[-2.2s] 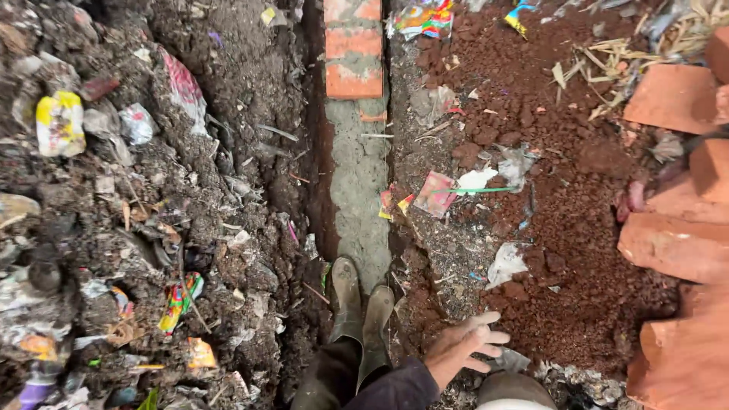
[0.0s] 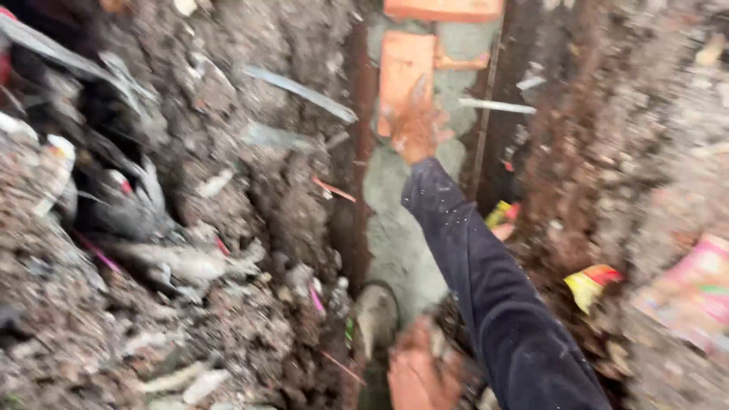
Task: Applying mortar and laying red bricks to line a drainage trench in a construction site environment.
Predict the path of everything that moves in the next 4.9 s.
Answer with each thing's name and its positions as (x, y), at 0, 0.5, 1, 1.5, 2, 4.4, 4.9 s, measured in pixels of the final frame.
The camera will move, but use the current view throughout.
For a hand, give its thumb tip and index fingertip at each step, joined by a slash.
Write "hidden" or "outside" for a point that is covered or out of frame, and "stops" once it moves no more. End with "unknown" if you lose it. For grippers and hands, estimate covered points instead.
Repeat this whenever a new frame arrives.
pinkish red brick: hidden hidden hidden hidden (456, 375) (446, 123) (446, 123)

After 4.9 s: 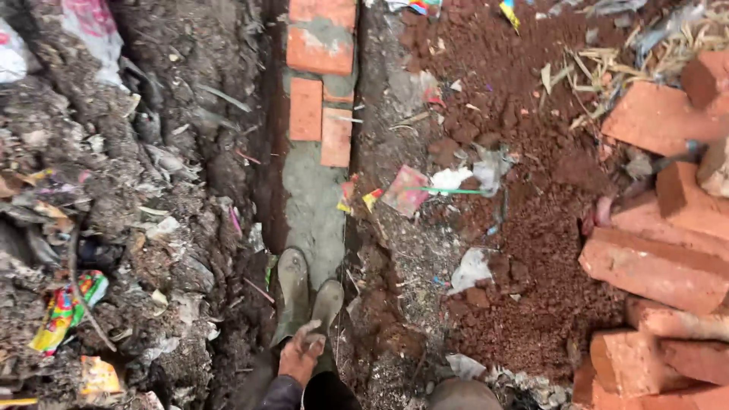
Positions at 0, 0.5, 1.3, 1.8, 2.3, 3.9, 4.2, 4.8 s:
pale cream brick: (645, 217) (499, 251) (304, 172) (301, 156) (299, 165) (306, 165) stops
orange brick: (695, 200) hidden hidden hidden hidden (576, 249) (316, 282) (322, 211)

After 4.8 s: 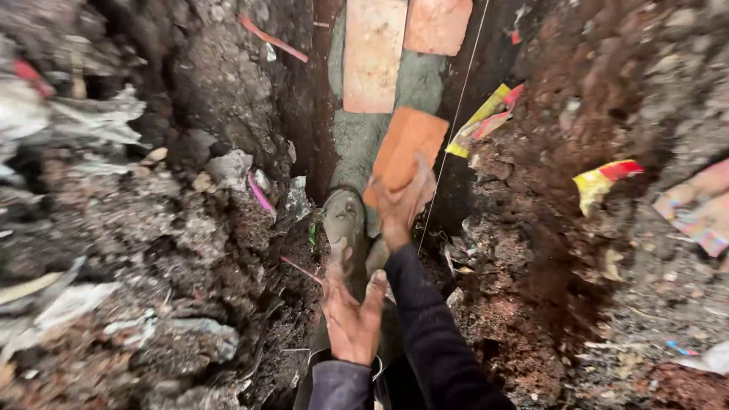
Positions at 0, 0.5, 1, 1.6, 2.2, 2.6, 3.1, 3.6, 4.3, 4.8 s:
orange brick: (406, 157) (421, 106) (424, 101) (422, 127) stops
red brick: hidden hidden hidden hidden outside (407, 306) (363, 161) (364, 161) (369, 156) (364, 151)
left hand: (384, 275)/(341, 244) (420, 264)/(380, 230) (428, 269)/(397, 230) (367, 310)/(359, 286) outside (438, 300)/(350, 253) (371, 185)/(343, 161) (382, 193)/(369, 165) (367, 193)/(357, 157) (363, 182)/(353, 152)
right hand: (373, 181)/(417, 156) (390, 143)/(429, 105) (386, 156)/(412, 140) outside unknown

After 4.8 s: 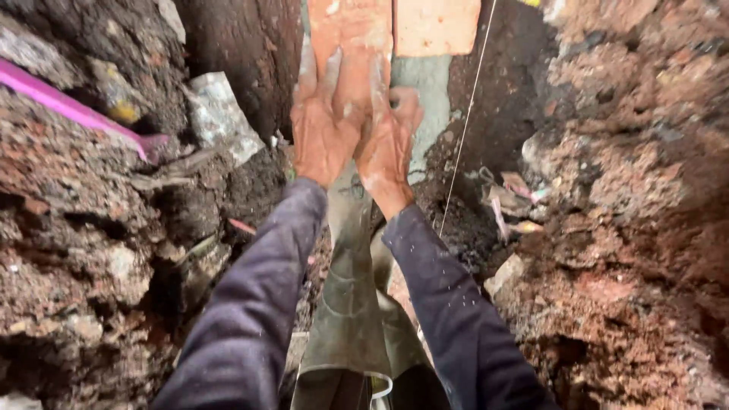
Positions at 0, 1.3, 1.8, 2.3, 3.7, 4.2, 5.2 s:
red brick: (351, 48) (357, 66) stops
left hand: (355, 104)/(333, 52) outside outside unknown

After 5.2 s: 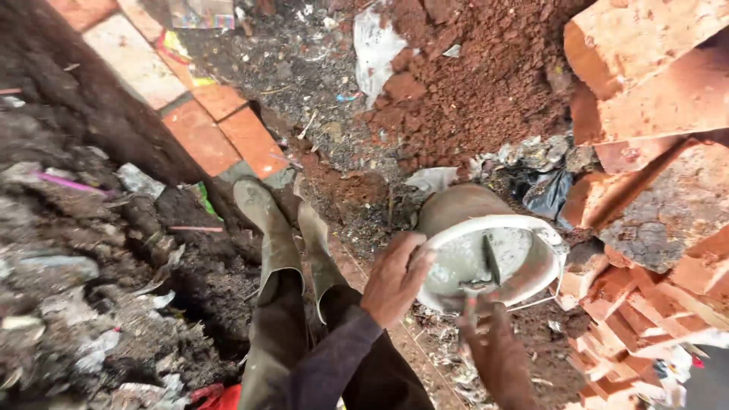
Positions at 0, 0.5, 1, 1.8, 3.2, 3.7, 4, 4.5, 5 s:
white mortar bucket: (484, 256) (539, 264) (549, 192) outside outside outside outside outside (90, 10)
mortar trowel: (483, 285) (500, 251) (528, 195) (328, 89) outside (285, 29) outside outside (374, 90)
left hand: (434, 256)/(429, 250) (506, 272)/(505, 266) (479, 198)/(481, 169) outside/(202, 12) (92, 18)/(146, 9) outside (46, 8)/(105, 14) (67, 7)/(101, 0) (200, 82)/(193, 46)

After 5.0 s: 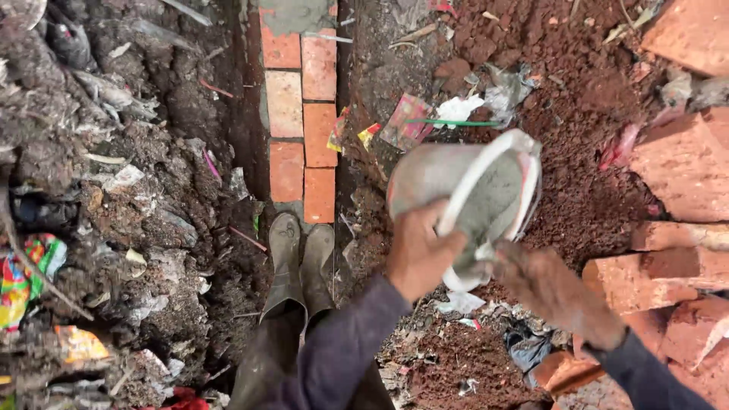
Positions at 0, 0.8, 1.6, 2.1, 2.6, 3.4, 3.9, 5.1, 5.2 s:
white mortar bucket: (469, 205) (250, 217) (270, 233) (267, 232) (263, 243) (273, 208) (281, 217) (270, 221) (269, 227)
mortar trowel: (483, 245) (326, 100) (317, 241) (302, 196) (326, 130) (290, 235) (325, 69) (312, 130) (319, 109)
left hand: (454, 226)/(457, 209) (242, 255)/(242, 261) (264, 249)/(259, 265) (250, 262)/(257, 270) (257, 260)/(263, 262) (260, 230)/(266, 233) (267, 237)/(273, 242) (251, 237)/(258, 246) (256, 246)/(263, 251)
right hand: (525, 246)/(507, 242) (336, 147)/(333, 155) (338, 255)/(341, 256) (331, 237)/(326, 243) (333, 171)/(338, 167) (327, 266)/(325, 260) (315, 104)/(323, 106) (315, 173)/(319, 181) (314, 150)/(323, 146)

